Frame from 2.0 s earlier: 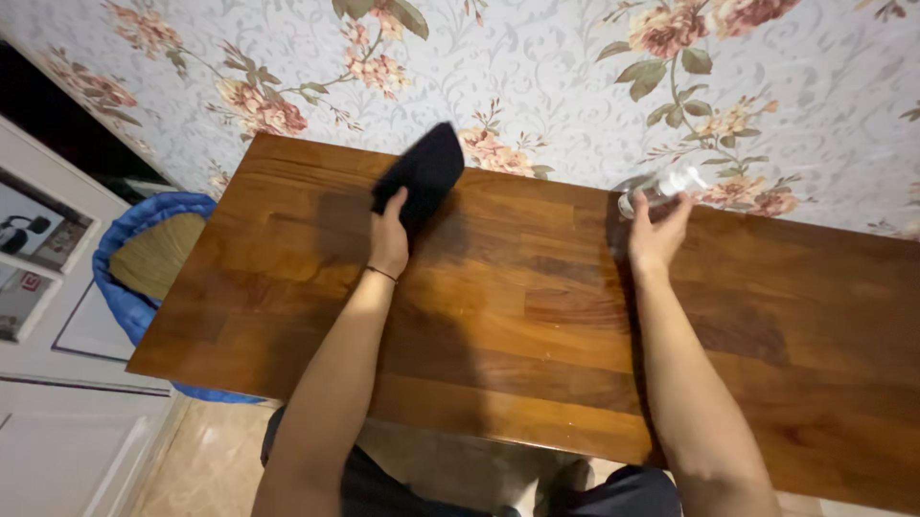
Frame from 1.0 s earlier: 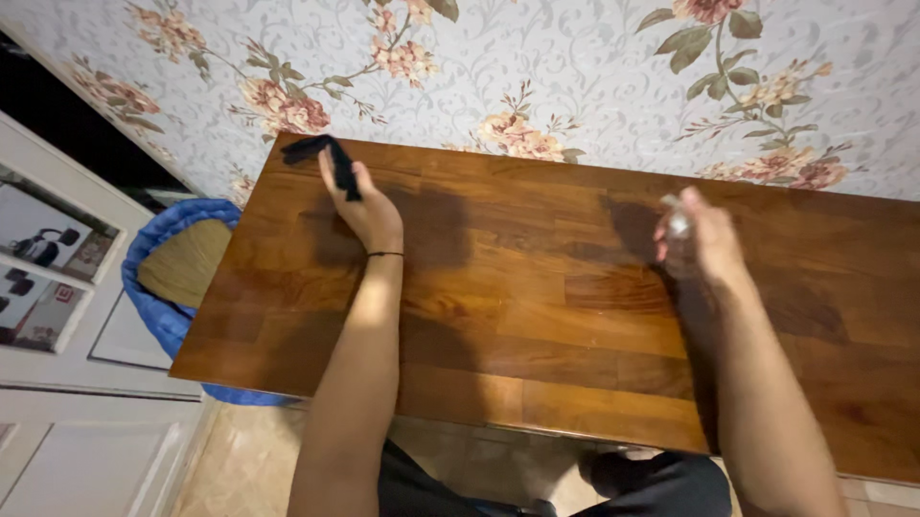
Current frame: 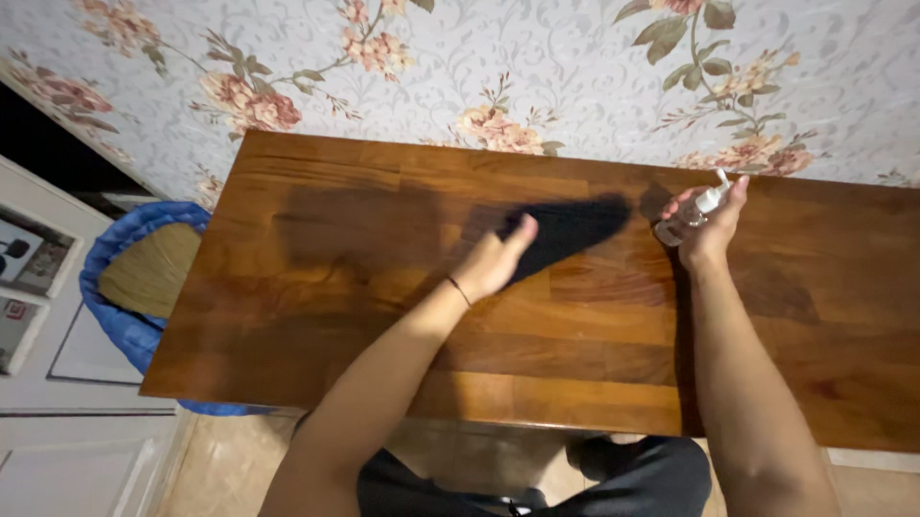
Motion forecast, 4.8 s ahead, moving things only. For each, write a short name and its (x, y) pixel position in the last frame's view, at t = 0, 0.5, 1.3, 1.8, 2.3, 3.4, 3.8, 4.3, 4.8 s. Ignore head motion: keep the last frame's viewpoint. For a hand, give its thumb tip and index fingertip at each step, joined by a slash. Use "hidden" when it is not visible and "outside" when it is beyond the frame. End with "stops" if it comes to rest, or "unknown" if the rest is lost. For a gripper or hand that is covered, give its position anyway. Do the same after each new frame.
black cloth: (561, 233) (442, 166) (584, 259) (494, 190) (448, 171) (425, 160) (405, 134) (523, 231) (563, 265)
small clear spray bottle: (690, 214) (686, 218) (688, 214) (697, 187) (679, 182) (667, 159) stops
left hand: (529, 221)/(533, 227) (482, 195)/(465, 163) (562, 271)/(540, 291) (467, 182)/(476, 177) (416, 163)/(424, 155) (396, 160)/(405, 147) (417, 155)/(390, 124) (558, 285)/(561, 244) (578, 341)/(586, 291)
right hand: (751, 182)/(692, 200) (744, 186)/(689, 199) (742, 179)/(683, 200) (676, 196)/(708, 163) (658, 186)/(684, 173) (655, 194)/(656, 181) (648, 205)/(652, 184) (651, 201)/(649, 191) (645, 204)/(642, 198)

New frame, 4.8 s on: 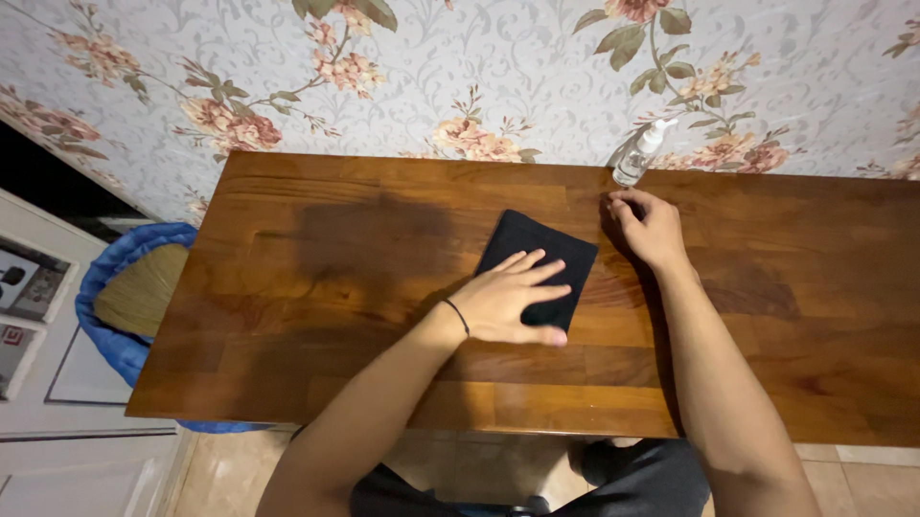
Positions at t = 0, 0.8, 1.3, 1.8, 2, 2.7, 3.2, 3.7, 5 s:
black cloth: (539, 266) (528, 273) (523, 277) (526, 280) (525, 280) (527, 277) (526, 274) (533, 265) (560, 229)
left hand: (556, 340)/(564, 290) (493, 246)/(479, 244) (504, 241)/(500, 219) (535, 253)/(518, 207) (542, 258)/(524, 208) (529, 243)/(506, 204) (499, 244)/(481, 245) (515, 232)/(509, 224) (428, 176)/(434, 181)
right hand: (619, 201)/(616, 196) (572, 243)/(586, 237) (517, 260)/(537, 208) (526, 258)/(533, 212) (527, 264)/(526, 212) (518, 252)/(531, 211) (509, 264)/(515, 246) (511, 284)/(521, 229) (522, 255)/(541, 213)

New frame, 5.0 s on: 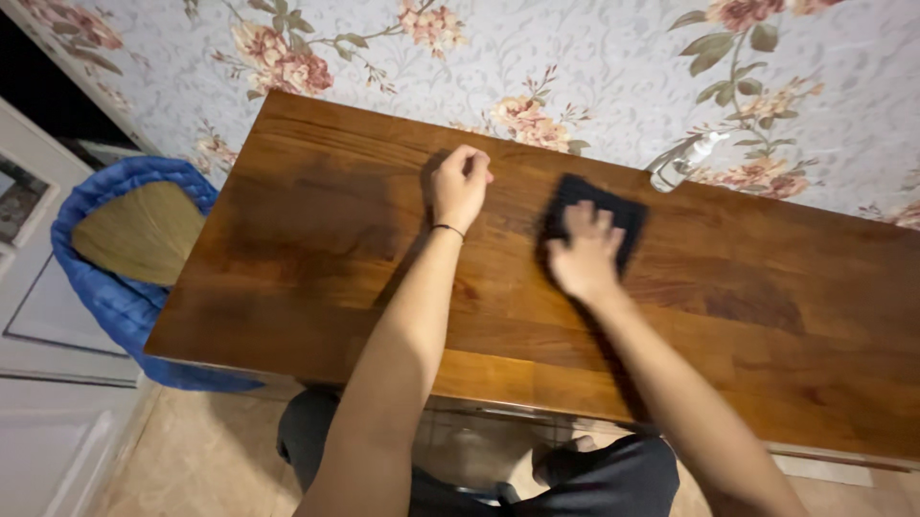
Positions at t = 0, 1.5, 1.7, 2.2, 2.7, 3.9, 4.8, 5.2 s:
black cloth: (591, 225) (702, 315) (591, 345) (581, 249) (559, 225) (583, 257) (564, 216) (454, 140)
left hand: (481, 153)/(484, 160) (476, 161)/(480, 169) (477, 158)/(482, 168) (534, 188)/(561, 211) (536, 184)/(546, 189) (550, 213)/(565, 214) (528, 197)/(547, 198) (494, 164)/(477, 124)
right hand: (551, 245)/(573, 207) (662, 335)/(670, 299) (558, 424)/(565, 349) (632, 198)/(590, 207) (603, 226)/(589, 220) (628, 221)/(598, 222) (682, 213)/(642, 192) (748, 198)/(721, 189)

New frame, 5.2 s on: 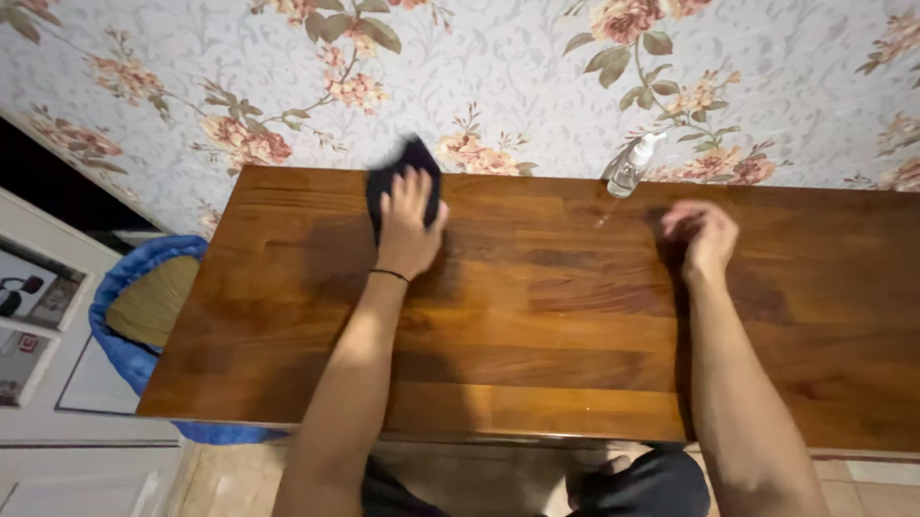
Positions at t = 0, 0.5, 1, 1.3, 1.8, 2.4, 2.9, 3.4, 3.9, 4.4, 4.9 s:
black cloth: (404, 187) (471, 242) (627, 398) (636, 391) (439, 211) (645, 425) (463, 203) (459, 207) (534, 200) (573, 217) (628, 381)
left hand: (444, 203)/(425, 169) (517, 270)/(502, 230) (664, 494)/(676, 426) (635, 442)/(652, 423) (482, 237)/(475, 206) outside/(698, 475) (449, 206)/(461, 183) (512, 197)/(484, 191) (593, 202)/(566, 188) (625, 245)/(608, 217) (669, 475)/(674, 411)
right hand: (714, 201)/(685, 196) (687, 214)/(666, 209) (691, 217)/(675, 204) (691, 214)/(674, 203) (684, 211)/(666, 202) stops

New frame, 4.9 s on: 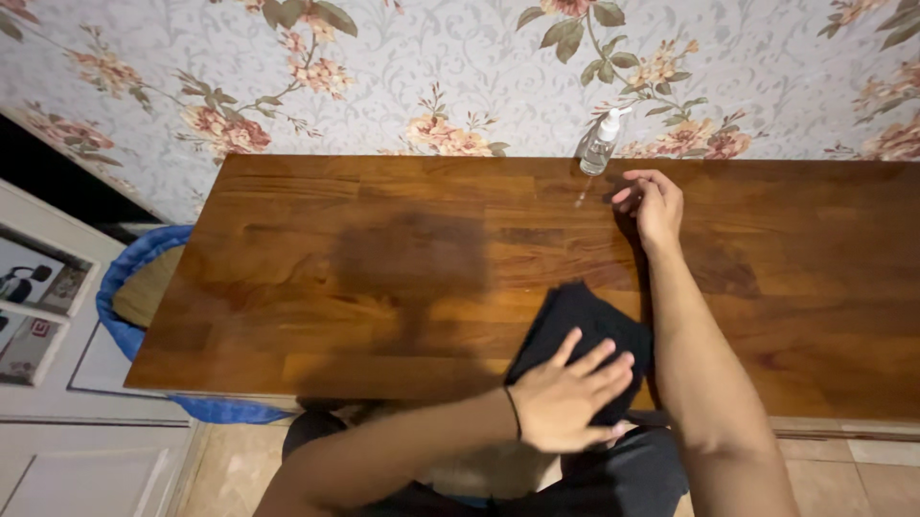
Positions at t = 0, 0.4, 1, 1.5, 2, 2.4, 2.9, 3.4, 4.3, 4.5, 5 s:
black cloth: (581, 348) (532, 265) (498, 248) (508, 236) (507, 232) (499, 233) (500, 234) (501, 232) (478, 239) (477, 245) (488, 255)
left hand: (617, 435)/(625, 374) (519, 234)/(530, 239) (465, 206)/(482, 212) (467, 203)/(469, 203) (454, 203)/(470, 200) (447, 194)/(452, 214) (450, 198)/(463, 207) (450, 198)/(457, 190) (426, 184)/(449, 189) (425, 186)/(448, 185) (452, 194)/(467, 196)
right hand: (644, 184)/(627, 178) (616, 179)/(561, 207) (553, 216)/(539, 227) (556, 204)/(538, 209) (558, 207)/(540, 211) (549, 207)/(527, 210) (549, 208)/(529, 211) (553, 207)/(534, 210) (519, 256)/(495, 237) (494, 265)/(488, 228) (511, 238)/(485, 239)

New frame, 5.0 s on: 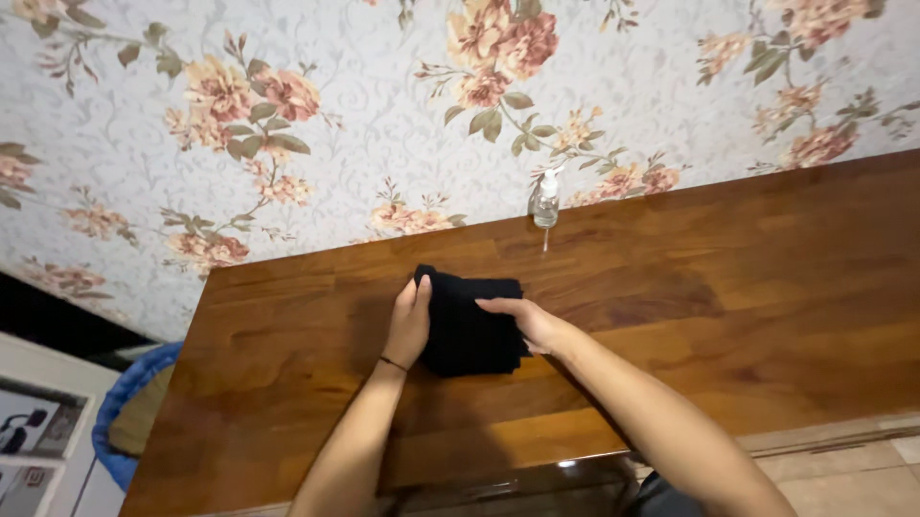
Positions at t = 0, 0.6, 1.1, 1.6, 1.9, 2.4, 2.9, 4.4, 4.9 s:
black cloth: (469, 323) (543, 267) (430, 359) (410, 426) (636, 319) (488, 411) (464, 358) (382, 289) (410, 280)
left hand: (425, 275)/(440, 273) (363, 264)/(371, 271) (361, 263)/(371, 274) (358, 268)/(372, 278) (362, 268)/(374, 280) (371, 270)/(381, 281) (446, 345)/(459, 330) (345, 270)/(355, 267) (440, 312)/(431, 281)
right hand: (487, 304)/(465, 308) (513, 296)/(525, 257) (428, 429)/(409, 361) (439, 454)/(434, 437) (678, 315)/(652, 296) (455, 479)/(461, 413) (503, 292)/(509, 299) (656, 237)/(690, 224) (653, 238)/(691, 217)

